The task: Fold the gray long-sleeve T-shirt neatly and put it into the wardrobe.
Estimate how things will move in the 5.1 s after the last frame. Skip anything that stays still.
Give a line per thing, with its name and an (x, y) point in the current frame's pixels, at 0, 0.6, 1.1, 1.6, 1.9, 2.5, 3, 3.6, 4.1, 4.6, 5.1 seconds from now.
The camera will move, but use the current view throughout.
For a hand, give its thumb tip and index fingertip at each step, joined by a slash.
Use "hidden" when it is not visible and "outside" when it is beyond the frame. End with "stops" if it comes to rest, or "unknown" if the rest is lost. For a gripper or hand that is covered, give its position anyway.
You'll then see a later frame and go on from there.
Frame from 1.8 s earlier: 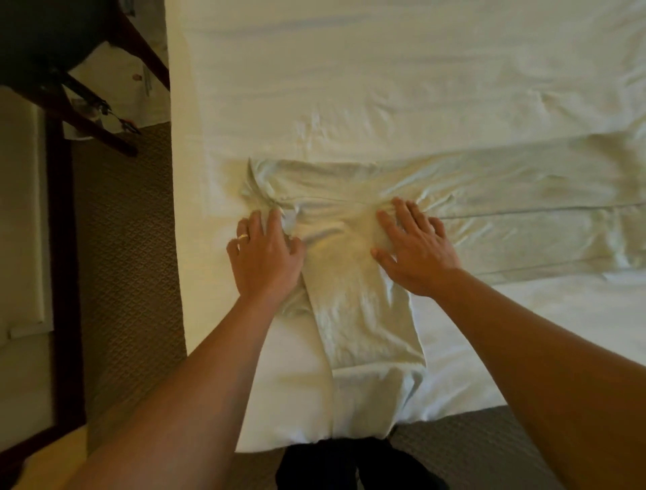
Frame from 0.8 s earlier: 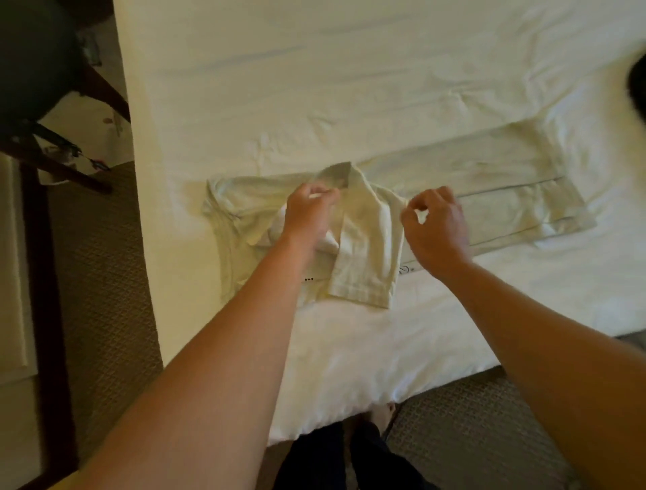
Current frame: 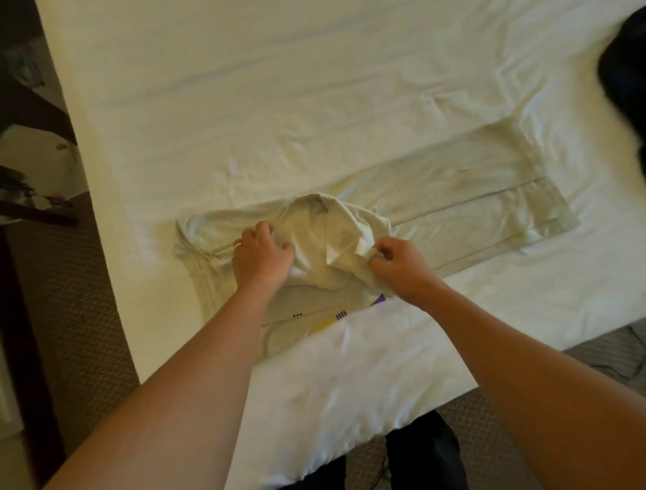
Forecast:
gray long-sleeve T-shirt: (378, 232) (373, 231) (375, 233) (378, 232) (376, 230) (373, 231) (374, 233) (368, 242) (385, 237) (355, 232) (308, 235)
left hand: (286, 242)/(270, 229) (298, 208)/(294, 203) (359, 234)/(328, 214) (369, 246)/(330, 210) (370, 250)/(331, 207) (271, 268)/(267, 243) (222, 257)/(233, 253) (424, 233)/(401, 210) (443, 232)/(424, 205) (402, 179)/(413, 194) (301, 197)/(306, 174)
right hand: (376, 261)/(380, 268) (512, 130)/(502, 131) (520, 137)/(514, 139) (494, 149)/(501, 132) (444, 194)/(446, 164) (327, 286)/(337, 270) (344, 288)/(342, 283) (519, 175)/(528, 169) (516, 169)/(522, 167) (428, 183)/(418, 199) (356, 221)/(358, 186)

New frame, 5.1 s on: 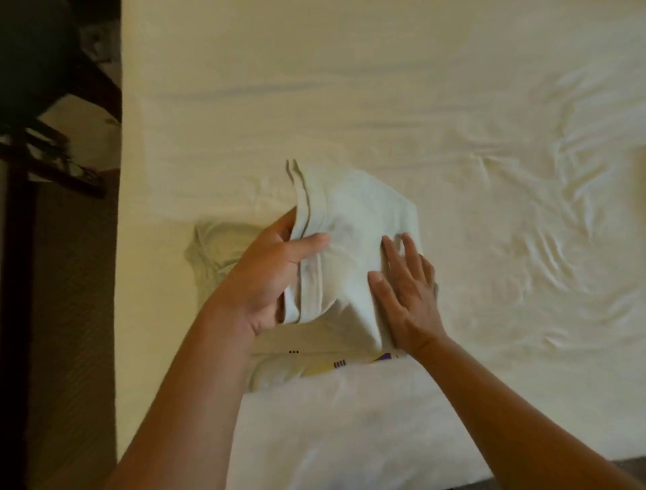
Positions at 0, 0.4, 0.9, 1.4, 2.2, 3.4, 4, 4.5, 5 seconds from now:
gray long-sleeve T-shirt: (323, 278) (292, 293) (297, 292) (293, 298) (305, 299) (307, 298) (305, 301) (307, 305) (253, 311)
left hand: (326, 239)/(337, 217) (225, 288)/(230, 281) (228, 345)/(224, 335) (195, 258)/(194, 252) (266, 247)/(245, 250) (268, 403)/(260, 392) (294, 277)/(261, 247) (254, 301)/(240, 313) (160, 319)/(147, 307)
right hand: (377, 274)/(386, 235) (300, 315)/(311, 266) (328, 359)/(329, 335) (308, 265)/(308, 265) (346, 241)/(341, 233) (372, 355)/(375, 338) (351, 299)/(355, 259) (372, 277)/(379, 275) (364, 269)/(382, 261)

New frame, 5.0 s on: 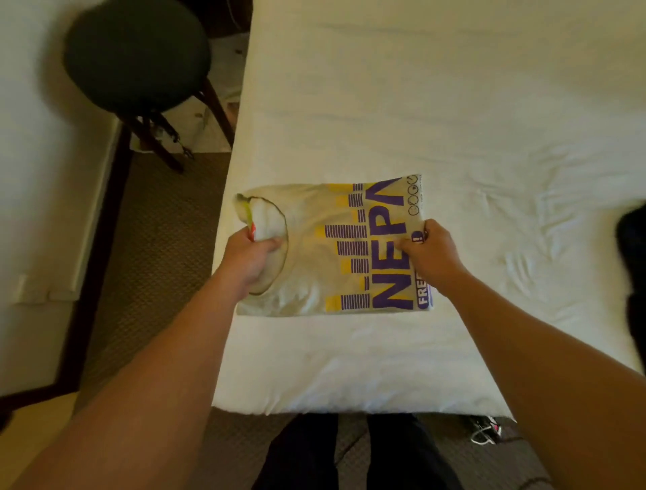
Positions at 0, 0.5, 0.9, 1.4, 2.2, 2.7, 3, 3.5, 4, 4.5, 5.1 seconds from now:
gray long-sleeve T-shirt: (331, 248) (265, 297) (121, 479) outside hidden hidden hidden hidden hidden hidden hidden
left hand: (282, 240)/(275, 232) (159, 304)/(141, 289) outside outside unknown
right hand: (399, 237)/(410, 235) (369, 242)/(382, 233) (238, 335)/(252, 295) outside outside outside unknown

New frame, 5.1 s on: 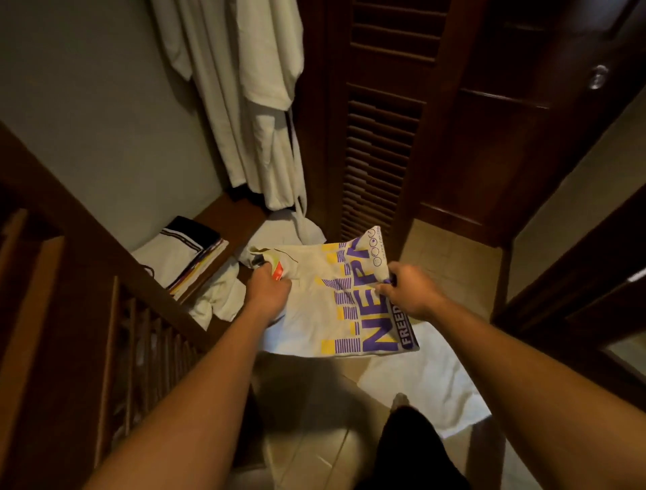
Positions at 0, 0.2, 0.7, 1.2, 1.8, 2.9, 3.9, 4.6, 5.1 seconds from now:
gray long-sleeve T-shirt: (328, 298) (315, 261) (271, 227) (222, 227) (214, 261) (166, 257) (164, 259) (158, 257) (158, 257)
left hand: (284, 280)/(281, 271) (277, 247)/(277, 243) (238, 208)/(235, 204) (189, 217)/(180, 217) (195, 262)/(192, 265) (148, 268)/(134, 274) (164, 259)/(147, 268) (186, 253)/(172, 254) (182, 231)/(173, 239)
right hand: (375, 283)/(379, 275) (362, 238)/(363, 232) (309, 180)/(309, 179) (242, 177)/(243, 176) (232, 221)/(233, 221) (187, 223)/(191, 226) (182, 243)/(173, 230) (199, 240)/(191, 233) (186, 218)/(181, 217)

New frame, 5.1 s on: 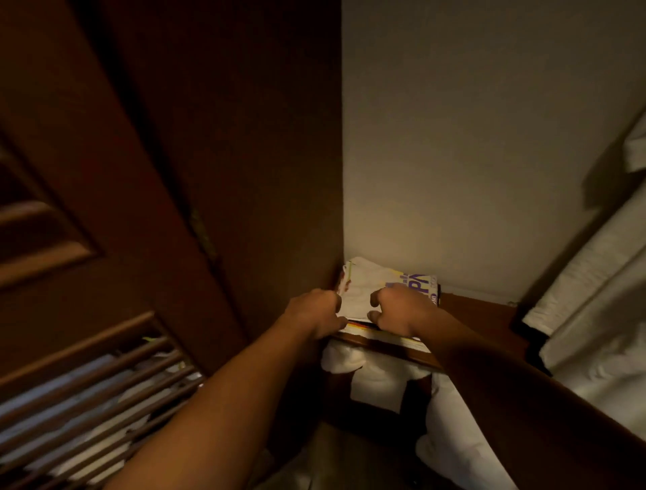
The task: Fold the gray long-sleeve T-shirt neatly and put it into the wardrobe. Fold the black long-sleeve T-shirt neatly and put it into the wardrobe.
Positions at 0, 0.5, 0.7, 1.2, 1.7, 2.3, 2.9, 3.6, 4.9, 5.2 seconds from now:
left hand: (347, 318)/(338, 312) (288, 352)/(271, 349) (231, 450)/(219, 471) outside outside outside outside outside outside outside
right hand: (368, 312)/(374, 304) (334, 341)/(342, 334) (295, 422)/(310, 425) outside outside outside outside outside outside outside

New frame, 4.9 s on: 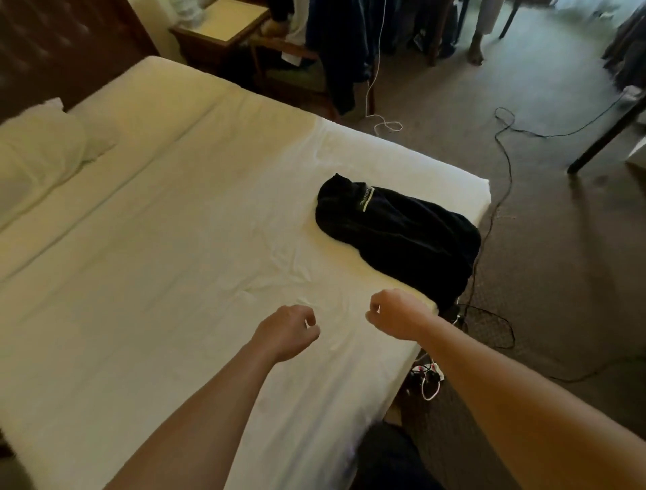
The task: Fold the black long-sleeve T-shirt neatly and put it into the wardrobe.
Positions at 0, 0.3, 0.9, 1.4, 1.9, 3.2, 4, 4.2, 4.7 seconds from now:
black long-sleeve T-shirt: (402, 235) (402, 235) (395, 224) (353, 227) (245, 411) hidden hidden hidden hidden
left hand: (319, 327)/(313, 329) (324, 255)/(320, 259) (311, 264)/(312, 268) (276, 280)/(258, 259) (133, 370)/(115, 364) unknown
right hand: (371, 311)/(376, 314) (361, 245)/(367, 249) (357, 238)/(356, 230) (282, 264)/(282, 256) (174, 344)/(178, 337) unknown

